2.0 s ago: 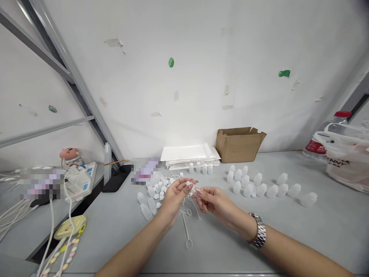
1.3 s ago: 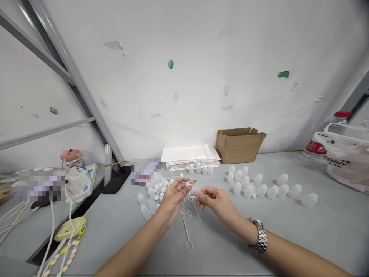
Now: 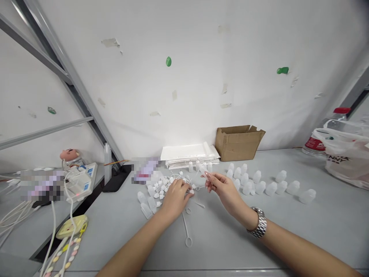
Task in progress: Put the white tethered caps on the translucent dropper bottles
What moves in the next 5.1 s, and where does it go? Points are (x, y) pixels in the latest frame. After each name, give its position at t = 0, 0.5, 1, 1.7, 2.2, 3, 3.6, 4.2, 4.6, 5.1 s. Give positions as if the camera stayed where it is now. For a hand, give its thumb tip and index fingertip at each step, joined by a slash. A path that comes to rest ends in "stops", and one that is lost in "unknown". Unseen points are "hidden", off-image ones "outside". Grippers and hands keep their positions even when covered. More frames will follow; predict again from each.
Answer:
translucent dropper bottle: (204, 172) (197, 181) (196, 187) (193, 190) (195, 188) (195, 189) (195, 190) (193, 189) (203, 172) (201, 176)
white tethered cap: (199, 166) (187, 181) (188, 184) (188, 184) (189, 184) (190, 184) (191, 184) (189, 186) (196, 168) (193, 174)
left hand: (194, 193)/(194, 191) (187, 180)/(186, 180) (186, 180)/(186, 184) (187, 180)/(189, 180) (189, 183)/(190, 181) (189, 182)/(190, 181) (190, 185)/(191, 184) (188, 180)/(189, 180) (182, 175)/(194, 183) (184, 181)/(186, 181)
right hand: (208, 174)/(205, 180) (200, 186)/(200, 181) (200, 195)/(196, 188) (198, 187)/(196, 199) (197, 187)/(198, 200) (197, 185)/(196, 196) (197, 185)/(195, 201) (197, 188)/(199, 196) (205, 177)/(206, 175) (207, 180)/(203, 175)

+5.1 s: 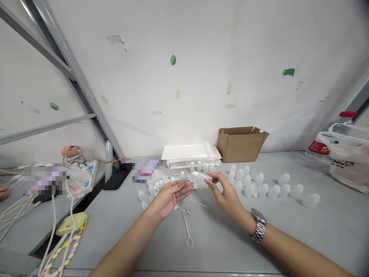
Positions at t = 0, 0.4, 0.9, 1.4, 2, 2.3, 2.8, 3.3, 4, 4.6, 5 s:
translucent dropper bottle: (204, 177) (204, 177) (203, 185) (202, 187) (202, 187) (202, 187) (201, 188) (203, 181) (198, 186) (199, 195) (224, 159)
white tethered cap: (195, 175) (195, 176) (194, 185) (192, 187) (192, 186) (192, 187) (192, 188) (195, 180) (191, 185) (194, 193) (224, 156)
left hand: (185, 181)/(188, 181) (185, 179)/(185, 180) (184, 182)/(183, 179) (184, 180)/(185, 176) (184, 181)/(185, 180) (184, 181)/(185, 180) (189, 184)/(186, 182) (180, 172)/(186, 182) (188, 179)/(188, 189) (195, 189)/(194, 201) (187, 181)/(188, 185)
right hand: (209, 181)/(205, 176) (212, 180)/(208, 176) (211, 188)/(205, 182) (211, 191)/(204, 185) (210, 192)/(204, 185) (211, 192)/(204, 185) (210, 191)/(203, 186) (210, 183)/(206, 179) (203, 188)/(198, 176) (199, 194)/(197, 197) (225, 153)/(225, 156)

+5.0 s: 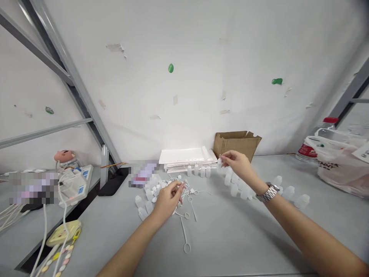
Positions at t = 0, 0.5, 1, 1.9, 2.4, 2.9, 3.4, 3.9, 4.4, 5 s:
translucent dropper bottle: (220, 162) (214, 166) stops
translucent dropper bottle: hidden hidden hidden (203, 194) (199, 196) (192, 202) (196, 197) (196, 195) stops
white ring tether: hidden hidden hidden hidden (176, 183) (179, 181) (189, 192) (190, 192) (189, 193) (190, 196)
left hand: (184, 185)/(185, 189) (181, 186)/(184, 186) (174, 184)/(174, 188) (184, 186)/(179, 186) (177, 181)/(178, 183) (178, 177)/(177, 172) (193, 191)/(194, 187) (194, 190)/(197, 185) (189, 186)/(196, 186) (190, 186)/(195, 185)
right hand: (221, 157)/(221, 159) (217, 161)/(216, 162) (226, 165)/(230, 166) (203, 197)/(203, 199) (195, 198)/(199, 201) (189, 208)/(197, 213) (193, 199)/(198, 207) (197, 198)/(192, 193) (196, 196)/(195, 201) (192, 194)/(194, 203)

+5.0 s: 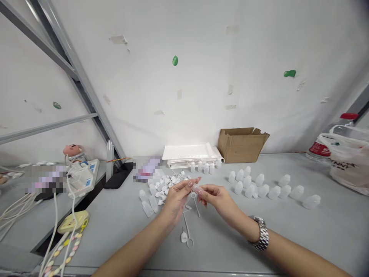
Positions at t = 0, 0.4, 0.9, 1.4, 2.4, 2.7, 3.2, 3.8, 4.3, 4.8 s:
left hand: (194, 182)/(198, 181) (194, 182)/(200, 187) (196, 183)/(204, 186) (190, 178)/(198, 177) (192, 181)/(198, 183) (193, 182)/(201, 189) (187, 177)/(190, 171) (194, 183)/(199, 181) (193, 183)/(198, 183) (189, 177)/(198, 179)
right hand: (196, 190)/(197, 199) (200, 187)/(199, 198) (201, 188)/(205, 201) (197, 188)/(199, 194) (199, 188)/(201, 200) (203, 187)/(206, 199) (204, 183)/(200, 194) (201, 185)/(202, 199) (197, 191)/(199, 199) (203, 188)/(200, 198)

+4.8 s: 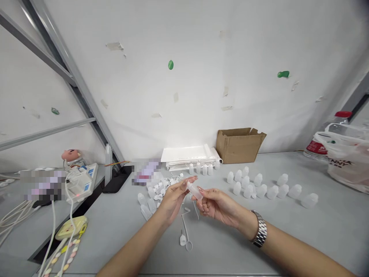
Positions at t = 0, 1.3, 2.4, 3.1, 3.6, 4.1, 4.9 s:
translucent dropper bottle: (195, 192) (202, 178) (194, 188) (194, 191) stops
white ring tether: (189, 189) (195, 178) (187, 190) (187, 194) (189, 195) stops
white pointed cap: (183, 240) (194, 225) (183, 185) (186, 190) (187, 191) stops
white ring tether: (186, 233) (199, 228) (199, 223) stops
left hand: (186, 179)/(195, 181) (198, 236)/(196, 222) (186, 188)/(183, 186) (188, 192)/(186, 192) (190, 191)/(188, 192) (188, 198)/(191, 197) (191, 197)/(191, 198)
right hand: (200, 190)/(197, 200) (206, 179)/(204, 186) (200, 194)/(197, 186) (205, 194)/(197, 189) (204, 195)/(198, 190) (202, 195)/(199, 196) (207, 194)/(197, 190)

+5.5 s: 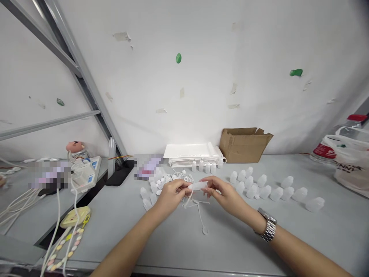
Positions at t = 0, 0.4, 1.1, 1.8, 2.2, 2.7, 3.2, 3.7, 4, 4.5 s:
translucent dropper bottle: (199, 185) (199, 185) (199, 189) (204, 177) (204, 177) (204, 178) (204, 183) (204, 187) (205, 187) (202, 190)
white ring tether: (190, 194) (190, 192) (192, 194) (196, 182) (196, 183) (192, 184) (190, 186) (190, 185) (189, 184) (187, 188)
white pointed cap: (190, 187) (190, 186) (191, 189) (196, 175) (196, 174) (196, 175) (195, 179) (195, 185) (196, 184) (193, 187)
left hand: (189, 189)/(194, 189) (189, 189)/(193, 190) (188, 190)/(195, 192) (193, 189)/(191, 178) (186, 175)/(192, 179) (186, 180)/(188, 174) (187, 178)/(186, 172) (190, 187)/(191, 174) (185, 176)/(188, 179) (186, 177)/(189, 185)
right hand: (204, 187)/(200, 182) (203, 187)/(202, 186) (205, 190)/(201, 186) (211, 173)/(210, 186) (211, 178)/(208, 179) (211, 184)/(208, 178) (210, 189)/(207, 182) (212, 194)/(207, 188) (212, 194)/(208, 187) (207, 196)/(203, 190)

